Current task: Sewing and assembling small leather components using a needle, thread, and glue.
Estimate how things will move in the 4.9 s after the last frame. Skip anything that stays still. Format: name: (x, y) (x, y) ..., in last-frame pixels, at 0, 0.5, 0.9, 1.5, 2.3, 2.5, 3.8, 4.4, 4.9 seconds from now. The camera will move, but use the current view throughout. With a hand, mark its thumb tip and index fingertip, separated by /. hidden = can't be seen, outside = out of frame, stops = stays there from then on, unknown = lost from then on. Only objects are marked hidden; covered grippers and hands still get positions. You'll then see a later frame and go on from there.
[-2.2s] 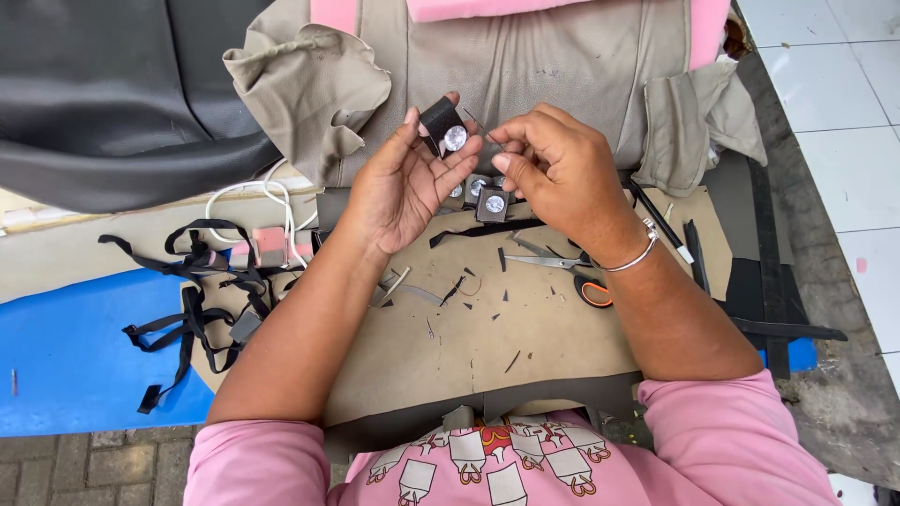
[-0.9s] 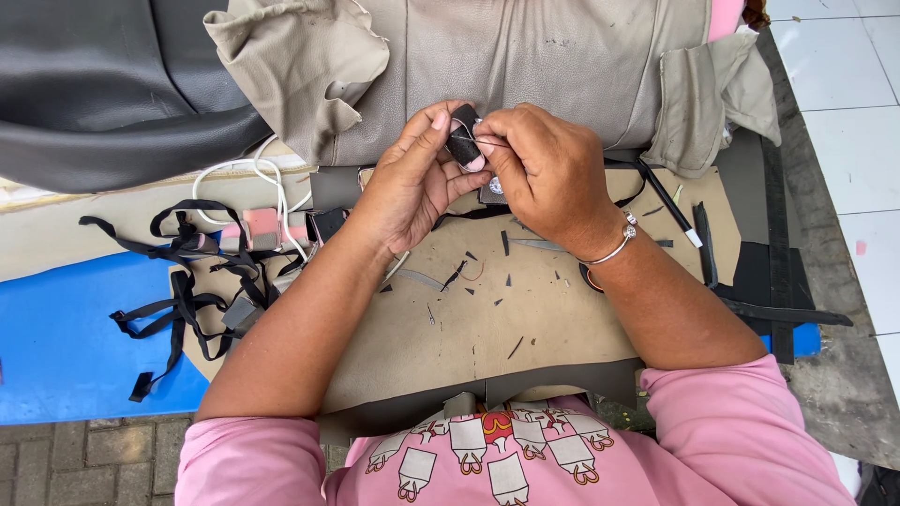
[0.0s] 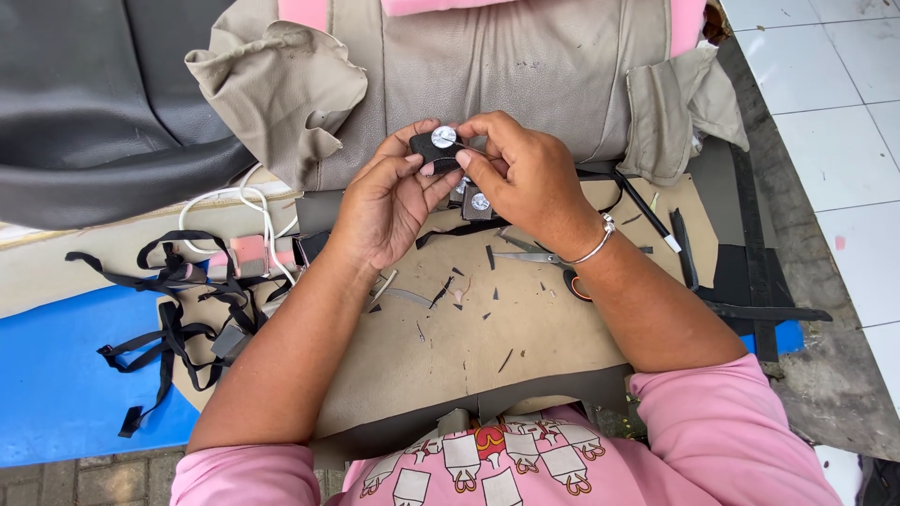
black leather square with silver button: (436, 148) (440, 151) (436, 155) (429, 156) (427, 144) (440, 157) (419, 138) (431, 148) (421, 141)
long needle with thread: (471, 148) (466, 149) (462, 151) (455, 153) hidden hidden (447, 154) (445, 144) (429, 141)
left hand: (418, 163)/(434, 128) (430, 169)/(437, 122) (430, 170)/(437, 123) (436, 162)/(433, 123) (424, 153)/(414, 111) (433, 157)/(433, 125) (417, 147)/(402, 119) (425, 150)/(413, 130) (415, 144)/(403, 126)
right hand: (467, 157)/(462, 135) (457, 152)/(453, 132) (454, 158)/(445, 141) (451, 158)/(447, 147) (453, 157)/(460, 134) (463, 155)/(466, 125) (447, 160)/(456, 164) (448, 159)/(463, 169) (455, 163)/(463, 159)

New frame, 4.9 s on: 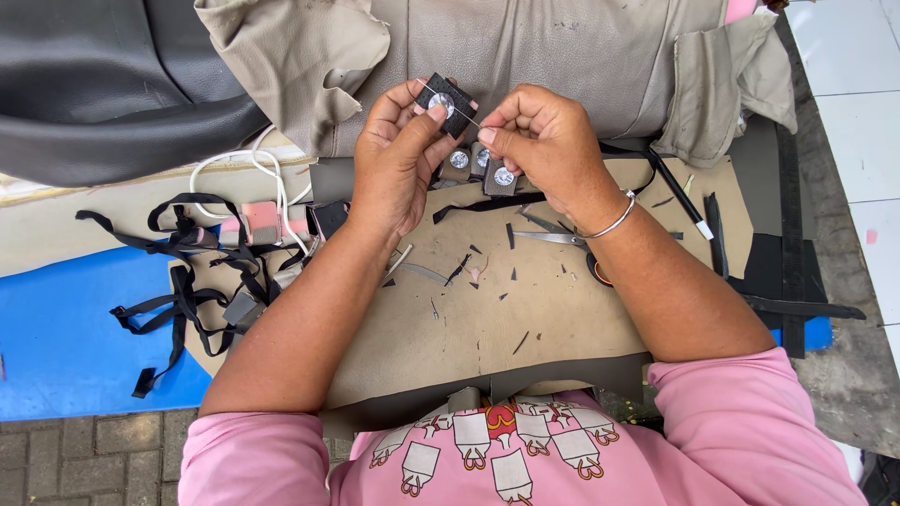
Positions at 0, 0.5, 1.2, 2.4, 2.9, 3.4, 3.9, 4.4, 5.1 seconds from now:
black leather square with silver button: (446, 107) (454, 126) (493, 167) (466, 151) (480, 182) (483, 196) (482, 195) (481, 196) (474, 164)
long needle with thread: (454, 108) (454, 117) (500, 109) hidden (542, 76) (526, 110) (511, 130) (535, 91) (558, 50)
left hand: (439, 110)/(427, 90) (451, 125)/(445, 99) (492, 170)/(492, 144) (463, 151)/(466, 120) (518, 185)/(513, 179) (511, 186)/(507, 193) (506, 176)/(512, 180) (510, 190)/(504, 195) (481, 149)/(498, 135)
right hand: (480, 133)/(489, 129) (492, 116)/(491, 98) (496, 132)/(493, 124) (769, 8)/(791, 26) (529, 97)/(526, 98) (530, 118)/(524, 116) (515, 134)/(511, 126) (533, 103)/(525, 103) (559, 64)/(548, 69)

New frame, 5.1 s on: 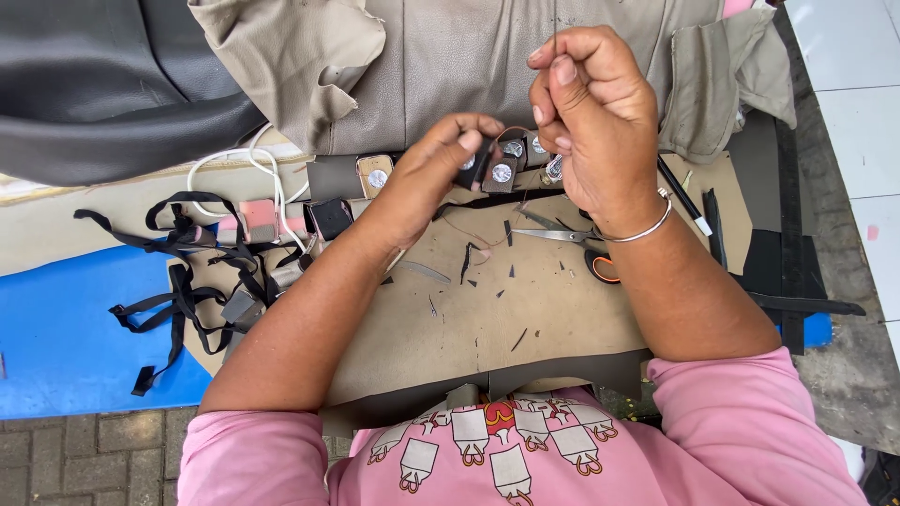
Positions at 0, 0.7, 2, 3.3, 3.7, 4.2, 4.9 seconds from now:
black leather square with silver button: (471, 160) (433, 90) (440, 97) (490, 162) (498, 168) (485, 151) (456, 198)
long needle with thread: (554, 45) (475, 125) (442, 98) (490, 97) (546, 59) (674, 58) hidden
left hand: (477, 145)/(494, 131) (431, 101)/(417, 67) (428, 96)/(426, 75) (497, 167)/(480, 160) (505, 179)/(509, 152) (485, 153)/(484, 126) (460, 200)/(458, 177)
right hand: (554, 59)/(543, 64) (487, 129)/(475, 124) (484, 127)/(480, 117) (492, 123)/(485, 116) (540, 75)/(544, 77) outside/(731, 14) (621, 27)/(607, 48)

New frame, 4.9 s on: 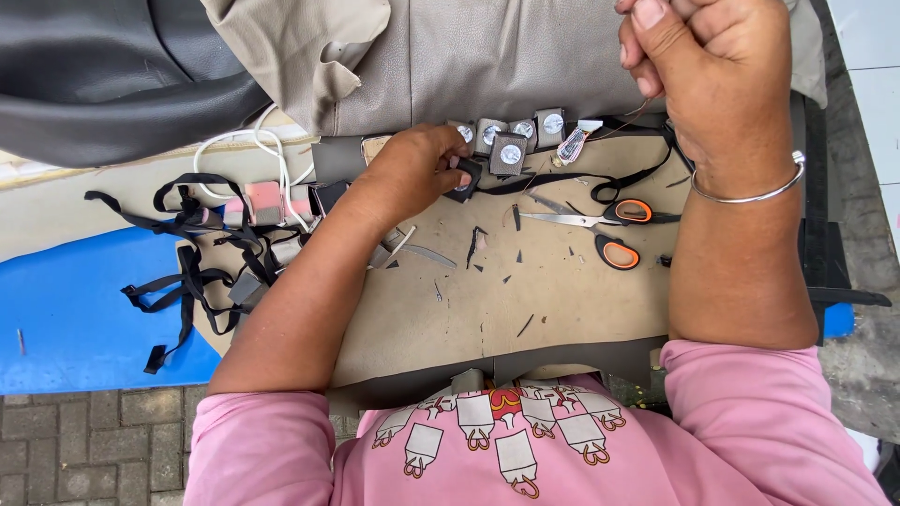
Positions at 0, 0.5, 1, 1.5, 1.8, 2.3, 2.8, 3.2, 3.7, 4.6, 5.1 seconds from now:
black leather square with silver button: hidden hidden hidden (285, 215) (311, 172) (476, 41) (502, 68) (499, 78) (507, 100) (489, 11) (480, 13)
long needle with thread: hidden hidden hidden (574, 33) (514, 62) (558, 38) (532, 57) hidden hidden (545, 98) hidden
left hand: (467, 181)/(465, 157) (372, 236)/(361, 166) (285, 213)/(291, 194) (276, 173)/(283, 173) (277, 124)/(326, 138) outside outside/(528, 11) outside/(530, 22) outside (500, 15)/outside (490, 8)/outside
right hand: outside/(624, 14) outside/(685, 40) (624, 13)/(617, 37) (585, 42)/(582, 50) (542, 90)/(532, 95) (543, 79)/(559, 38) (529, 68)/(535, 42) (525, 93)/(514, 65) (513, 113)/(516, 56) (569, 109)/(547, 102) (635, 240)/(626, 206)

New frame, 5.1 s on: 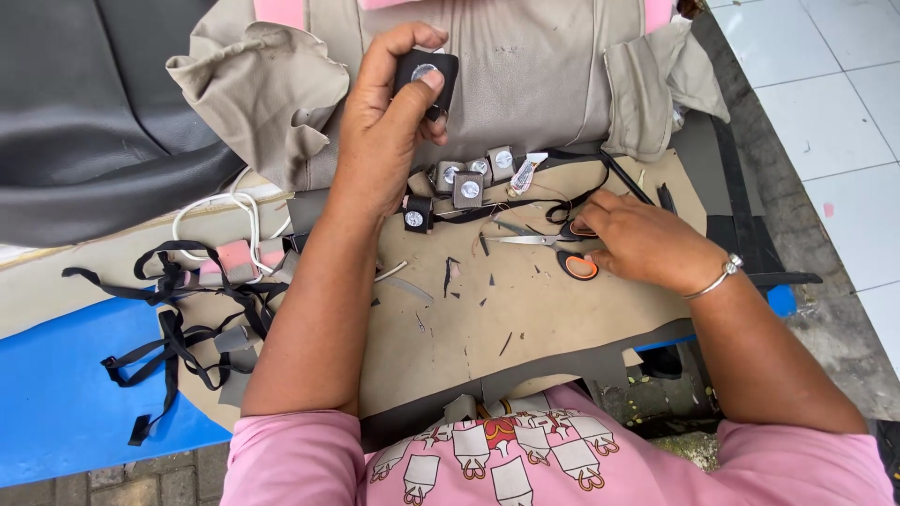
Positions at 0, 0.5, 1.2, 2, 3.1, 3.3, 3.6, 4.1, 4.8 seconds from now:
black leather square with silver button: (425, 82) (436, 83) (416, 100) (417, 121) (435, 139) (439, 139) (440, 143) (434, 135) (443, 144)
orange and black scissors: (551, 240) (552, 238) (564, 157) (470, 149) stops
left hand: (432, 77)/(434, 37) (442, 80)/(443, 48) (426, 101)/(412, 73) (424, 124)/(408, 101) (446, 143)/(437, 120) (447, 145)/(439, 122) (451, 147)/(442, 121) (442, 139)/(432, 114) (455, 149)/(444, 121)
right hand: (592, 255)/(579, 226) (575, 266)/(572, 224) (582, 207)/(547, 159) (474, 191)/(477, 143) (485, 192)/(477, 158) (486, 187)/(481, 157) (483, 193)/(479, 161) (472, 200)/(479, 158) (475, 193)/(483, 160)

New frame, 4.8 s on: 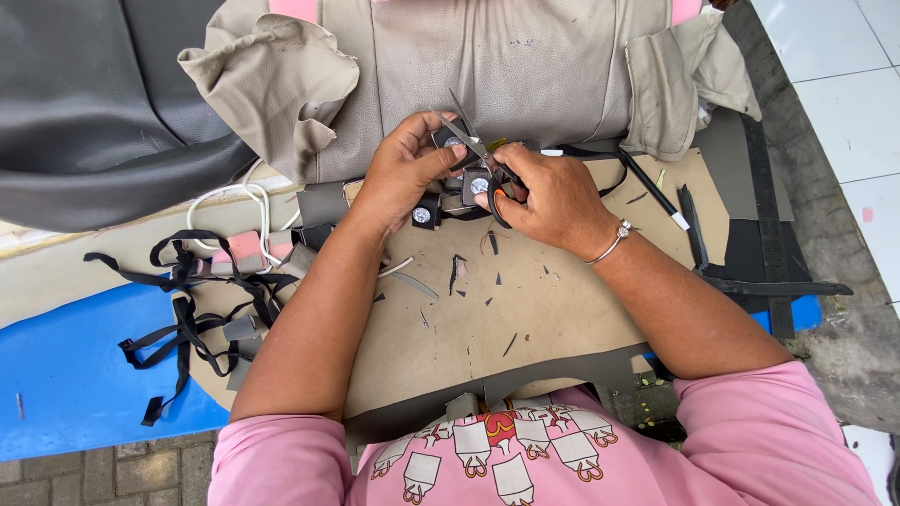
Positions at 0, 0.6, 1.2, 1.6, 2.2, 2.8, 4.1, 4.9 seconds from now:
black leather square with silver button: (453, 142) (449, 136) (444, 128) (446, 134) (451, 134) (444, 119) (425, 123) (421, 116)
orange and black scissors: (482, 152) (487, 150) (485, 146) (489, 150) (488, 147) (492, 137) (521, 161) (538, 225)
left hand: (464, 147)/(455, 118) (460, 141)/(447, 113) (453, 132)/(441, 107) (453, 135)/(446, 111) (452, 134)/(447, 111) (427, 110)/(440, 112) (426, 129)/(426, 102) (424, 109)/(420, 83)
right hand: (483, 193)/(493, 160) (504, 187)/(498, 138) (489, 187)/(489, 137) (500, 177)/(493, 147) (497, 179)/(491, 151) (495, 181)/(502, 137) (546, 194)/(526, 159) (545, 202)/(552, 201)

